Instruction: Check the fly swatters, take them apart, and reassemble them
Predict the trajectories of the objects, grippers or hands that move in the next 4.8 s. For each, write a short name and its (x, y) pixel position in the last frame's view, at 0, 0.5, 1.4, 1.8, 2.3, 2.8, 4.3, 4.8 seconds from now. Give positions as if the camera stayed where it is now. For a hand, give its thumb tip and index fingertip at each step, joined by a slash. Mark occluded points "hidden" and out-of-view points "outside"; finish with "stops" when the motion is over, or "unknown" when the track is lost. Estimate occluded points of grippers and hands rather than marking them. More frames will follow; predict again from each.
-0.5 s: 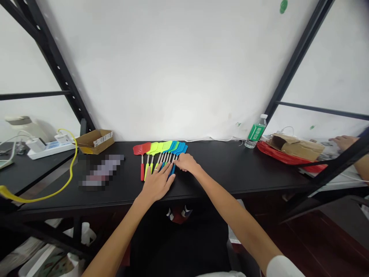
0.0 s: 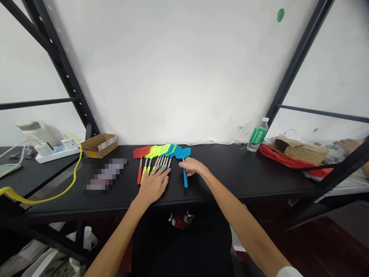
blue swatter head: (184, 153) (205, 133) (218, 133) (223, 126) (214, 140) (198, 143) (230, 162) (230, 162)
metal swatter rod: (184, 163) (196, 149) (206, 159) (221, 158) (223, 176) (220, 180) (212, 170) (213, 167)
blue handle grip: (186, 178) (190, 163) (201, 171) (196, 165) (197, 164) hidden (187, 163) (186, 164)
left hand: (168, 176)/(171, 169) (191, 169)/(188, 158) (209, 175)/(197, 178) (193, 174)/(195, 167) (200, 168)/(197, 159) (201, 150)/(204, 157) (186, 166)/(185, 158) (169, 167)/(163, 167)
right hand: (180, 168)/(183, 168) (194, 147)/(192, 151) (209, 135)/(206, 144) (220, 134)/(218, 141) (210, 152)/(210, 160) (198, 156)/(201, 166) (203, 160)/(200, 149) (203, 158)/(202, 153)

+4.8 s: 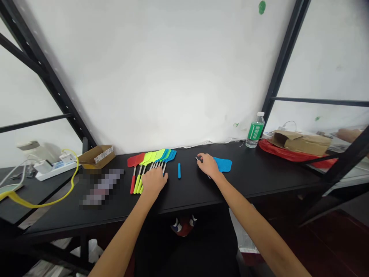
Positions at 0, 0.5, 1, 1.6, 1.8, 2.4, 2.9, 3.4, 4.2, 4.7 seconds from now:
metal swatter rod: (202, 171) (200, 168) (208, 167) stops
blue swatter head: (172, 155) (172, 155) (186, 141) (217, 136) (219, 132) (177, 155) (145, 154) (160, 166) (221, 160) (212, 161)
metal swatter rod: hidden (168, 166) (182, 156) (210, 162) (221, 160) (209, 192) (206, 198) (200, 187) (189, 167) (189, 167)
blue handle grip: hidden hidden hidden (205, 178) (181, 166) (178, 167) (175, 169) stops
left hand: (165, 173)/(159, 174) (167, 173)/(163, 175) (182, 165)/(178, 167) (209, 166)/(209, 171) (186, 171)/(184, 165) (191, 158)/(197, 162) (163, 153)/(170, 157) (174, 168)/(180, 173) (161, 174)/(158, 175) (160, 179)/(156, 182)
right hand: (199, 161)/(198, 156) (199, 161)/(197, 157) (197, 154)/(196, 156) (217, 140)/(216, 145) (218, 140)/(217, 144) (188, 165)/(192, 173) (186, 176)/(190, 188) (194, 162)/(190, 159) (229, 155)/(227, 151) (213, 163)/(214, 165)

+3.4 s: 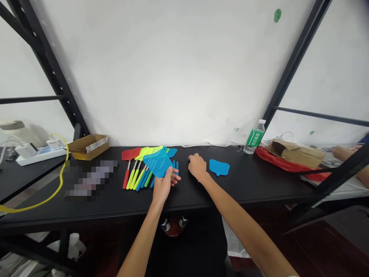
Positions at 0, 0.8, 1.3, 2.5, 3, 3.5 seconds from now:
blue swatter head: (158, 162) (220, 163) (212, 163) (221, 166) stops
metal swatter rod: (205, 186) (196, 166) stops
blue swatter head: (172, 152) (172, 152) (172, 152) (208, 137) (217, 130) (194, 145)
metal swatter rod: (162, 163) (162, 163) (162, 162) (202, 152) (220, 158) (205, 170)
blue handle grip: (158, 177) (158, 177) (158, 171) (199, 163) (170, 160) (171, 164)
left hand: (173, 166)/(177, 172) (158, 170)/(154, 171) (156, 175)/(151, 179) (199, 168)/(195, 167) (172, 169)/(169, 171) (173, 166)/(170, 165)
right hand: (192, 162)/(188, 159) (228, 159)/(226, 154) (212, 165)/(212, 166) (203, 146)/(199, 150) (216, 142)/(215, 146) (195, 154)/(194, 157)

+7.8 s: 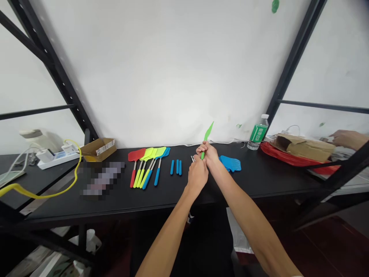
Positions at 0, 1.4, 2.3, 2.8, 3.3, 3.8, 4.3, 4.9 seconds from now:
green swatter head: (209, 131) (145, 148) (176, 158) (220, 162) (217, 162) stops
metal swatter rod: (205, 147) (198, 195) (194, 171) (194, 171) hidden hidden hidden hidden
green handle grip: (202, 155) (169, 168) stops
blue swatter head: (166, 152) (166, 152) (166, 152) (166, 152) (193, 143) (225, 135) (208, 135) (168, 153)
metal swatter rod: (160, 163) (160, 163) (160, 163) (158, 163) (187, 159) (204, 162) (207, 168) (189, 193)
blue handle grip: (157, 177) (157, 177) (157, 177) (171, 179) (184, 180) (197, 181) (165, 164) hidden
left hand: (204, 160)/(202, 161) (161, 155)/(165, 157) (185, 170)/(187, 178) (156, 175)/(157, 169) (184, 179)/(185, 166) (202, 182)/(204, 188) (169, 169)/(164, 160) (178, 158)/(185, 163)
right hand: (205, 138)/(205, 144) (183, 170)/(186, 178) (188, 155)/(187, 151) (229, 156)/(233, 153) (190, 154)/(189, 158) (212, 138)/(213, 149) (206, 147)/(206, 152) (178, 168)/(181, 176)

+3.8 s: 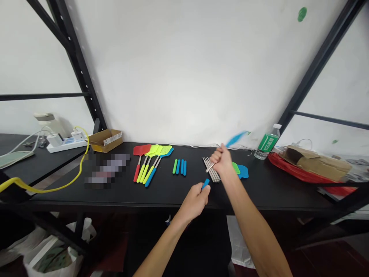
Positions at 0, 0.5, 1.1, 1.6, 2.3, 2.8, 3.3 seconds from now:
blue swatter head: (236, 139) (218, 137) (177, 151) (168, 156) (177, 160) (231, 162) (228, 166)
metal swatter rod: (213, 164) (217, 170) (201, 195) (199, 171) (211, 170) stops
blue handle grip: (206, 183) (172, 162) hidden hidden hidden (173, 166) (173, 166)
left hand: (209, 185)/(209, 191) (175, 167)/(170, 158) (187, 157)/(193, 163) (182, 165)/(186, 172) (187, 171)/(190, 179) (190, 175)/(193, 181) (158, 171)/(154, 171)
right hand: (223, 141)/(222, 152) (216, 150)/(214, 155) (187, 167)/(188, 175) (197, 167)/(198, 155) (189, 164)/(187, 159) (238, 163)/(238, 159) (236, 167)/(236, 167)

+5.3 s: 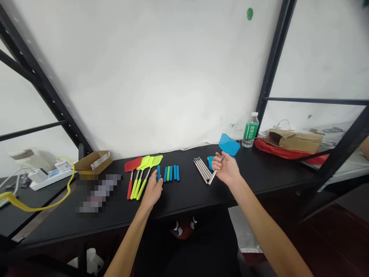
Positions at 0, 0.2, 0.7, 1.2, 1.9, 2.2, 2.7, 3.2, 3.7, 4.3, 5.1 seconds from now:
blue swatter head: (229, 145) (217, 143) (165, 165) (157, 165) (134, 162) (139, 165) (165, 170) (216, 160) (212, 162) stops
metal swatter rod: (216, 171) (210, 177) (196, 206) (193, 209) (194, 176) (186, 159) (193, 172) stops
yellow swatter head with rod: (156, 160) (156, 160) (156, 160) (156, 160) (156, 160) (156, 160) (156, 160) (156, 160) (150, 161) (220, 153) (228, 136)
yellow handle grip: (141, 189) (141, 189) (141, 189) (141, 189) (141, 189) (141, 189) (141, 189) (143, 183) (147, 177) (198, 192) hidden
left hand: (163, 176)/(160, 169) (166, 178)/(163, 169) (179, 175)/(185, 176) (172, 174)/(177, 175) (149, 166)/(155, 171) (153, 169)/(159, 175) (176, 179)/(180, 187) (148, 184)/(141, 188) (149, 181)/(145, 189) (201, 198)/(197, 207) unknown
right hand: (220, 150)/(219, 154) (211, 154)/(209, 156) (178, 175)/(180, 188) (171, 179)/(175, 192) (188, 170)/(187, 157) (191, 167)/(187, 156) (177, 175)/(176, 169) (223, 160)/(222, 155) (217, 157)/(216, 158) (203, 159)/(205, 168) (222, 147)/(220, 151)

